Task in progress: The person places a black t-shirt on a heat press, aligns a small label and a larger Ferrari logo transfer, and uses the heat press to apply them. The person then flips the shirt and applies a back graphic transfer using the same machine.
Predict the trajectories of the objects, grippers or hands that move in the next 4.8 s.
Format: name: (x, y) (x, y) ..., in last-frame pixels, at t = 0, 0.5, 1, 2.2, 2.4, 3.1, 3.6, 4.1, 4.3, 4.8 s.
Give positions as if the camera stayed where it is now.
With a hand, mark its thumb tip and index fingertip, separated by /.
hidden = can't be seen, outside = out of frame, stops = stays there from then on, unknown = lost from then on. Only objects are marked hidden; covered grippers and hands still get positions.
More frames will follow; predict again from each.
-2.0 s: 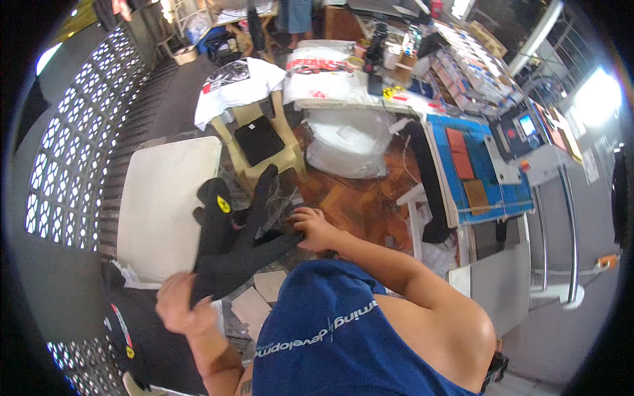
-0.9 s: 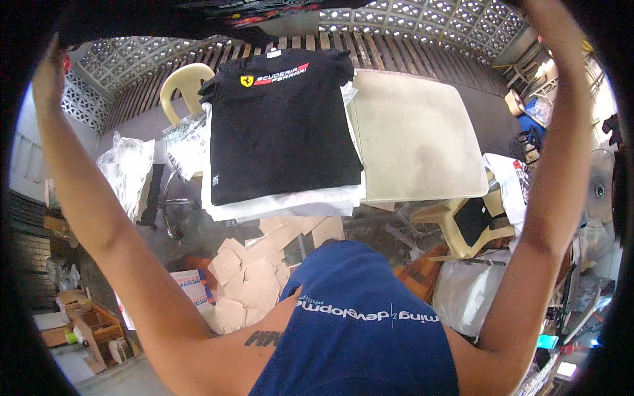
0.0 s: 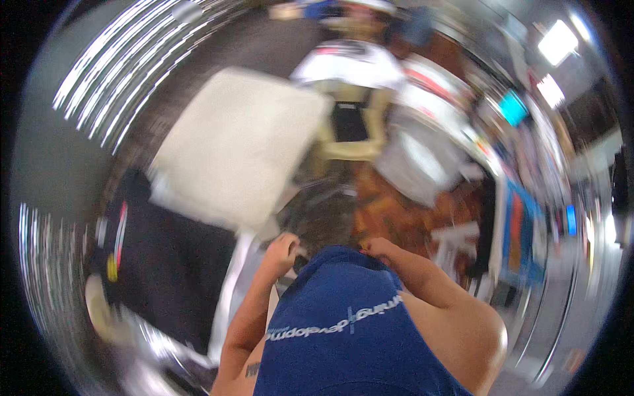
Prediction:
black t-shirt with Ferrari car transfer: (471, 224) (471, 224) (471, 224) (471, 224) (471, 224) (471, 224) (471, 224) (471, 224) (471, 224) (507, 229)
blue heat press head with control box: (537, 233) (537, 233) (541, 227) (537, 213) (537, 213) (539, 218) (542, 231) (539, 279) (530, 300) (536, 316)
left hand: (293, 249)/(293, 243) (314, 236)/(309, 237) (399, 188)/(397, 188) (495, 109)/(492, 105) (489, 116)/(488, 115) (390, 189)/(385, 189) (389, 198)/(382, 197) (421, 176)/(417, 177) (460, 174)/(455, 179) (473, 161)/(468, 162)
right hand: (361, 255)/(367, 252) (436, 240)/(436, 238) (543, 216)/(549, 212) (543, 219)/(545, 225) (542, 217)/(542, 228) (542, 209)/(545, 219) (542, 229)/(544, 239) (532, 300)/(530, 312) (520, 325)/(514, 338) (486, 281)/(488, 291)

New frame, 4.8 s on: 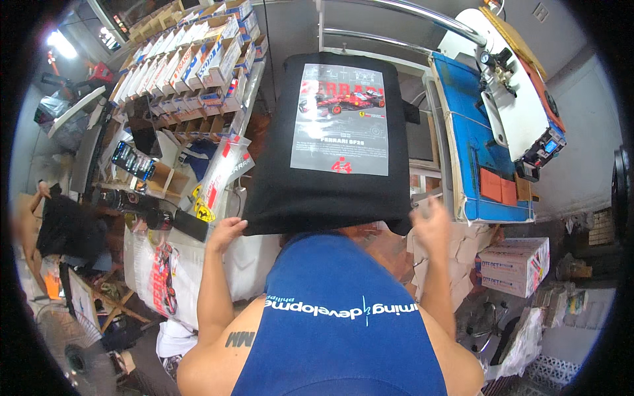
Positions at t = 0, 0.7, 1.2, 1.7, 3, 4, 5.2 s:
black t-shirt with Ferrari car transfer: (335, 144) (302, 243) outside outside outside hidden hidden
plain black t-shirt: hidden hidden hidden hidden (293, 313) (424, 309) (427, 309)
left hand: (243, 221)/(246, 224) (193, 321)/(192, 297) unknown
right hand: (426, 208)/(436, 199) (491, 30)/(464, 17) outside (272, 394)/(266, 389) (302, 271)/(299, 266) (430, 313)/(433, 303) (442, 308)/(441, 304)

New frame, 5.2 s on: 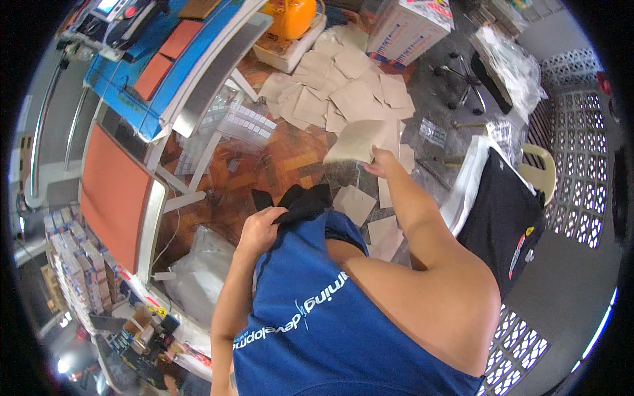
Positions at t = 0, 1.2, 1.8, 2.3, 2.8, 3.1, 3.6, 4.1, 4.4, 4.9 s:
plain black t-shirt: (295, 203) (154, 291) (150, 283) (135, 229) (158, 183) (156, 195) (171, 199) (172, 202) (164, 200) (109, 222)
small red silicone pad: (153, 76) (153, 76) (153, 76) (153, 76) (153, 76) (153, 76) (153, 76) (153, 76) (192, 47) (120, 232)
left hand: (277, 221)/(286, 211) (123, 292)/(115, 297) (109, 336)/(102, 341) (80, 295)/(82, 295) (124, 253)/(131, 244) (123, 270)/(127, 271) (149, 283)/(153, 284) (152, 280)/(163, 278) (155, 271)/(162, 270) (114, 235)/(111, 228)
right hand: (356, 152)/(357, 146) (160, 253)/(147, 236) (141, 206)/(134, 202) (67, 124)/(67, 119) (161, 143)/(171, 155) (156, 128)/(160, 130) (190, 142)/(195, 144) (151, 87)/(158, 72) (184, 56)/(204, 23) (127, 228)/(125, 220)

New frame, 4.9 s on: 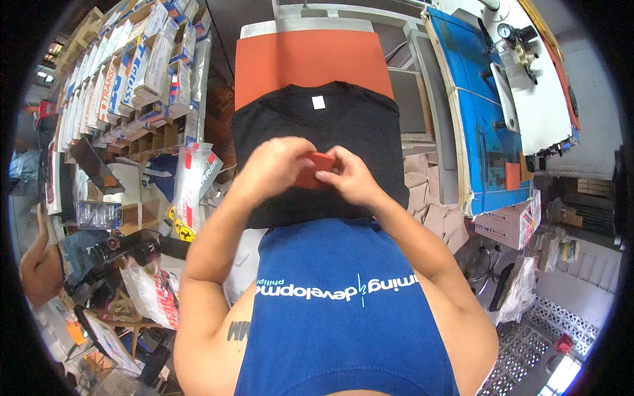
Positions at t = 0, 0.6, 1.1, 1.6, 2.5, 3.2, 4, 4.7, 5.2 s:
plain black t-shirt: (319, 144) (317, 155) (317, 158) (316, 156) (286, 162) stops
small red silicone pad: (315, 168) (316, 84) hidden hidden hidden hidden hidden hidden hidden
small DC label transfer: hidden hidden hidden hidden hidden (74, 100) (323, 167) stops
left hand: (307, 160)/(309, 147) (313, 81)/(314, 76) (302, 92)/(295, 87) (298, 87)/(293, 83) (167, 113)/(164, 107) (66, 112)/(67, 114) (205, 182)/(201, 182) (149, 204)/(144, 209) (147, 206)/(141, 210)
right hand: (321, 171)/(325, 162) (322, 95)/(324, 88) (328, 93)/(328, 88) (332, 87)/(332, 79) (311, 112)/(320, 94) (314, 108)/(322, 90) (316, 154)/(318, 157) stops

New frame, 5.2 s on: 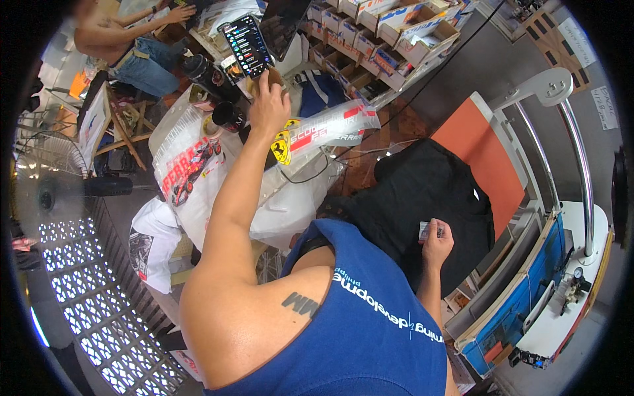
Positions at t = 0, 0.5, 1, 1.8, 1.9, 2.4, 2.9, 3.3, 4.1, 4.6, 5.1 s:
small DC label transfer: (426, 231) (425, 230) (424, 230) (424, 228) (424, 229) (423, 229) (424, 229) (423, 228) (428, 244) (456, 206) (463, 196)
left hand: (287, 95)/(278, 91) (277, 92)/(265, 94) (266, 67)/(256, 69) (274, 60)/(262, 61) (275, 55)/(262, 57) (255, 52)/(246, 55) (267, 49)/(258, 48) (271, 45)/(263, 45) (425, 236)/(422, 236) (440, 195)/(444, 192) (447, 196)/(447, 189)
right hand: (435, 218)/(430, 222) (434, 218)/(430, 221) (434, 218)/(430, 221) (434, 217)/(430, 220) (434, 217)/(430, 220) (433, 218)/(430, 221) (434, 218)/(430, 221) (433, 219)/(429, 222) (431, 248)/(432, 242) (463, 209)/(464, 207) (460, 218)/(464, 218)

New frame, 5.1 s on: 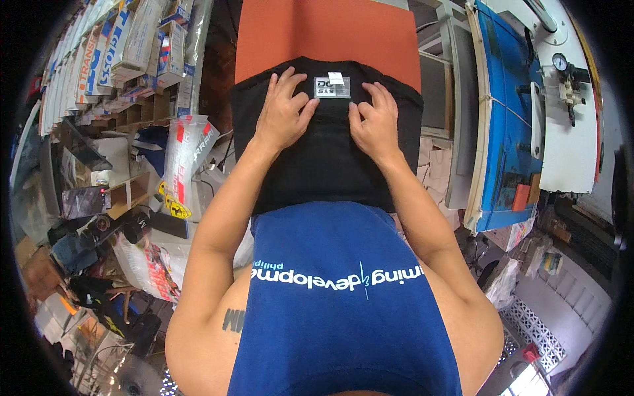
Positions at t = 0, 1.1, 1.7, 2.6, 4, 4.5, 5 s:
blue heat press head with control box: (520, 119) (520, 119) (520, 119) (520, 119) (484, 120) (374, 160) (295, 210)
left hand: (315, 105)/(307, 99) (315, 103)/(323, 95) (315, 108)/(325, 91) (315, 108)/(324, 92) (261, 216)/(261, 216) (247, 229)/(251, 230) (274, 255)/(274, 256)
right hand: (352, 108)/(358, 102) (346, 111)/(345, 96) (345, 111)/(344, 95) (346, 110)/(346, 95) (510, 169)/(516, 171) (404, 172)/(512, 172) (333, 216)/(345, 221)

